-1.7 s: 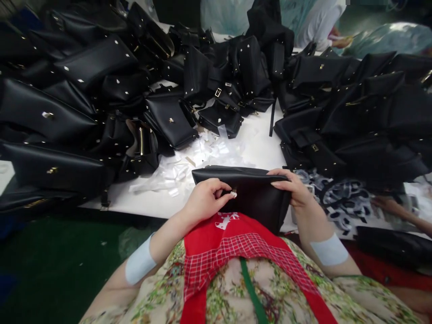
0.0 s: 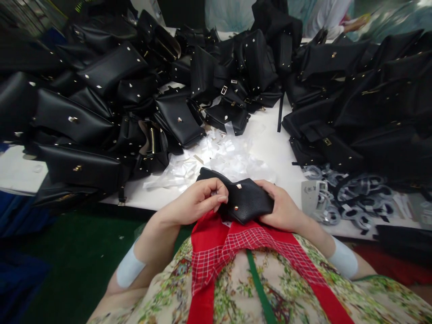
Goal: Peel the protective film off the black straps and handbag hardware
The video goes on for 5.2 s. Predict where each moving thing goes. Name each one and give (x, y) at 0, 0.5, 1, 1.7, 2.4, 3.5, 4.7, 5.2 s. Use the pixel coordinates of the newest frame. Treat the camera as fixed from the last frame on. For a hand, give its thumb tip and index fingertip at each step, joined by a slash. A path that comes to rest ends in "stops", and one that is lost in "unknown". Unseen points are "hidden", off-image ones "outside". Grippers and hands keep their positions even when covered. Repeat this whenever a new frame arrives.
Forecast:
black leather handbag: (242, 198) (243, 203) (245, 205) (239, 203) (243, 204) (245, 203) (254, 203) (274, 200)
left hand: (229, 197)/(224, 203) (236, 190)/(235, 187) (235, 191)/(236, 192) (212, 186)/(207, 187) (225, 190)/(217, 190) (231, 194)/(231, 195) (220, 199)/(219, 200) (199, 188)/(201, 184)

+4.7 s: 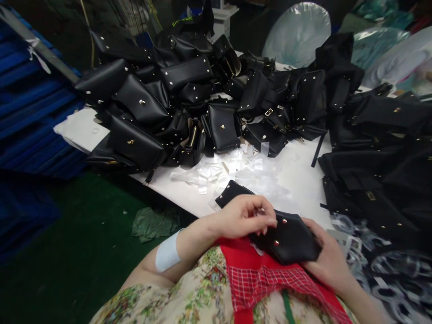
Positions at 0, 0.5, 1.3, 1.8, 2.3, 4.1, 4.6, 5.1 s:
black leather handbag: (280, 234) (303, 239) (300, 241) (299, 239) (302, 239) (298, 237) (297, 237) hidden
left hand: (274, 221)/(269, 221) (237, 198)/(238, 195) (240, 201)/(240, 201) (242, 200)/(240, 203) (243, 199)/(241, 202) (237, 202)/(234, 198) (236, 214)/(232, 214) (227, 209)/(221, 211)

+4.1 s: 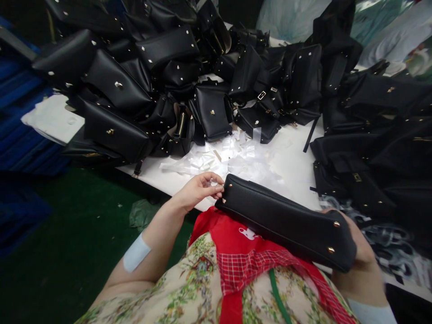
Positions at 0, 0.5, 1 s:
left hand: (225, 190)/(222, 186) (225, 201)/(221, 202) (215, 197)/(210, 199)

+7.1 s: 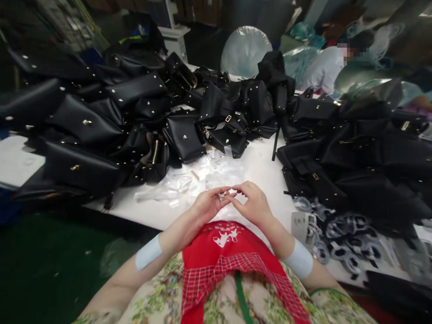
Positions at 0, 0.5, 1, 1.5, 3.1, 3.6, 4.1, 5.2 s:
black leather handbag: (227, 140) (227, 140) (227, 140) (227, 140) (227, 140) (226, 137) (230, 138) (238, 204)
left hand: (224, 190)/(230, 187) (226, 196)/(231, 193) (222, 192)/(229, 192) (228, 196)/(233, 194) (216, 180)/(217, 187) unknown
right hand: (232, 196)/(231, 189) (228, 201)/(226, 203) (233, 198)/(233, 197) (228, 198)/(227, 201) (236, 166)/(237, 170) (236, 139)/(237, 141) (240, 137)/(242, 136) (260, 227)/(262, 201)

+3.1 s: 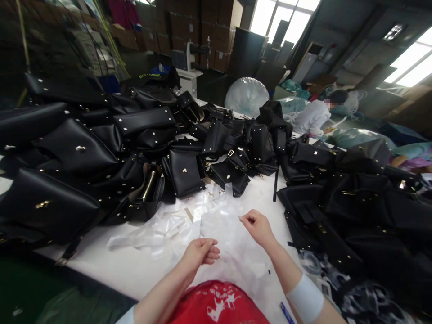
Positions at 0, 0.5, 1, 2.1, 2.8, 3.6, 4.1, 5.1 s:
black leather handbag: (228, 176) (228, 174) (234, 181) (248, 289) (257, 285) (257, 288) stops
right hand: (241, 218)/(242, 223) (238, 178)/(239, 180) (246, 182)/(246, 180) outside/(274, 277) (260, 304)/(249, 285) (241, 320)/(243, 318) (245, 314)/(242, 311) (240, 303)/(239, 305)

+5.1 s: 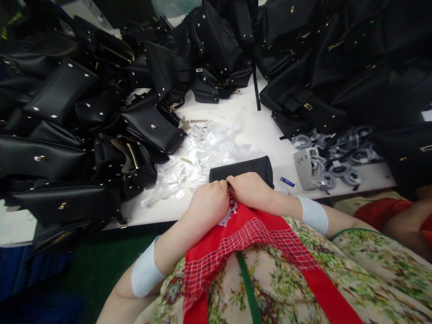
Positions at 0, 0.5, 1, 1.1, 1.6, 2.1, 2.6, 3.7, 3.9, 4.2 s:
left hand: (227, 189)/(225, 194) (224, 187)/(222, 190) (220, 183)/(219, 186) (225, 185)/(224, 185) (229, 193)/(231, 195) (225, 189)/(225, 193) (221, 180)/(219, 182) (209, 184)/(209, 191) (217, 185)/(215, 194) (201, 191)/(198, 201)
right hand: (231, 185)/(232, 187) (229, 183)/(233, 185) (231, 181)/(234, 182) (232, 181)/(234, 182) (229, 189)/(232, 188) (229, 188)/(234, 187) (229, 188)/(233, 187) (231, 182)/(232, 182) (230, 185)/(229, 183) (235, 177)/(233, 175)

